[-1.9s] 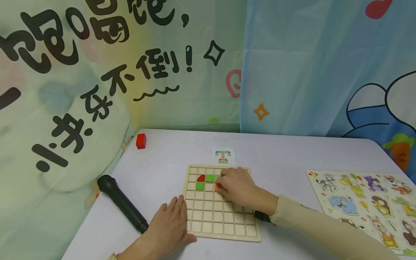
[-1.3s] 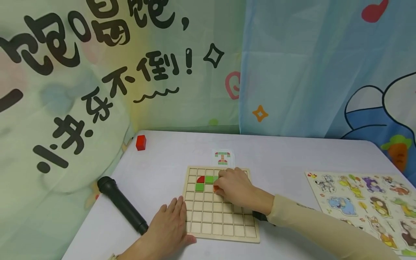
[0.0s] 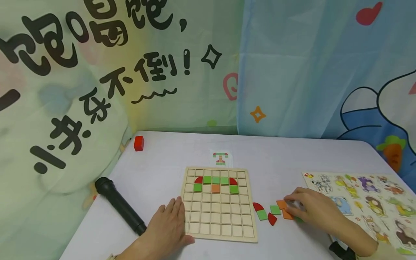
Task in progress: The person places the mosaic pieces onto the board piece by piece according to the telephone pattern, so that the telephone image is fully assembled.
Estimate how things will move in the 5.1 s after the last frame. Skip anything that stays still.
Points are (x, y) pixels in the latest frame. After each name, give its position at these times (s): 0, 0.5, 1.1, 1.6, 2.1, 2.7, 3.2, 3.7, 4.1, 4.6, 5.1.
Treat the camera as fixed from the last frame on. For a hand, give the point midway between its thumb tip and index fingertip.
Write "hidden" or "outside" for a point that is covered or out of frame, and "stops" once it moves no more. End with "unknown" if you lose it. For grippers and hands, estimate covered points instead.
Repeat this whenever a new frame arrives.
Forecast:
orange square tile: (281, 204) (281, 204) (280, 201) (229, 196) (213, 197) stops
orange square tile: (287, 214) (287, 214) (287, 214) (287, 214) (287, 214) (287, 214) (287, 214) (287, 214) (288, 215) (279, 212) (228, 210)
right hand: (286, 204) (279, 204) (278, 202) (234, 197) (218, 197) (220, 197) (250, 191) (287, 209) (286, 216) (277, 214) (232, 210)

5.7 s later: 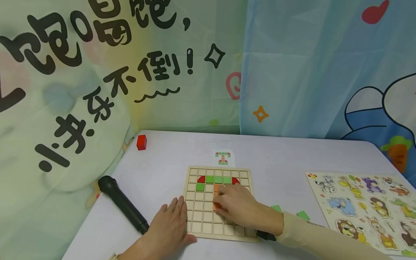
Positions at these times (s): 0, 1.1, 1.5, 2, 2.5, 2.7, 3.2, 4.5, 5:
red quarter-circle tile: (260, 207) (260, 207) (260, 206) (259, 202) (260, 202) (261, 202) (261, 202) (227, 206) (227, 208)
right hand: (222, 207) (261, 199) (265, 210) (258, 202) (259, 202) (260, 202) (260, 203) (231, 208) (254, 203)

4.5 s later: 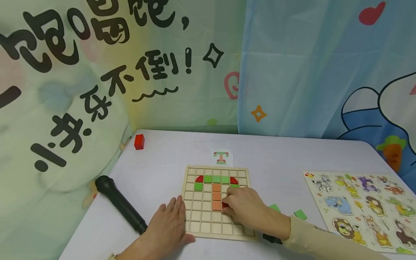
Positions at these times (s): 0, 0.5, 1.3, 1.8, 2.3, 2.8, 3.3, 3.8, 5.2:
red quarter-circle tile: hidden hidden (272, 218) (272, 219) (267, 223) (234, 215) (208, 205) stops
right hand: (229, 207) (252, 202) (271, 218) (273, 218) (269, 222) (238, 215) (213, 204) (212, 207) (260, 212)

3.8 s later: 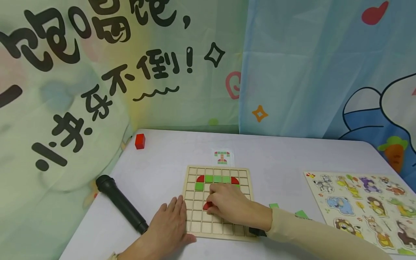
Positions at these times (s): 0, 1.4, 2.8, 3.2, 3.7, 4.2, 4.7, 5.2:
green square tile: hidden (260, 214) (213, 211) (207, 214) stops
right hand: (213, 207) (261, 212) (218, 210) (212, 214) (212, 215) (241, 203) (276, 207) (274, 208)

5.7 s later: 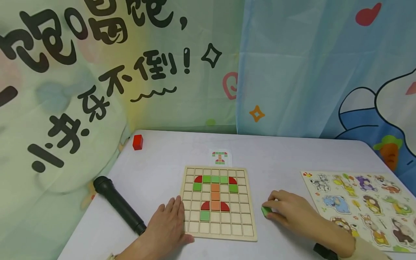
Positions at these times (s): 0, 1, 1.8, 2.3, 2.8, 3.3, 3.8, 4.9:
green square tile: (266, 211) (216, 217) stops
green square tile: (299, 215) (299, 215) (299, 215) (299, 215) (299, 215) (299, 217) (296, 218) (226, 218)
right hand: (267, 210) (221, 218) (219, 216) (252, 208) (293, 213) (298, 216) (296, 220) (231, 218)

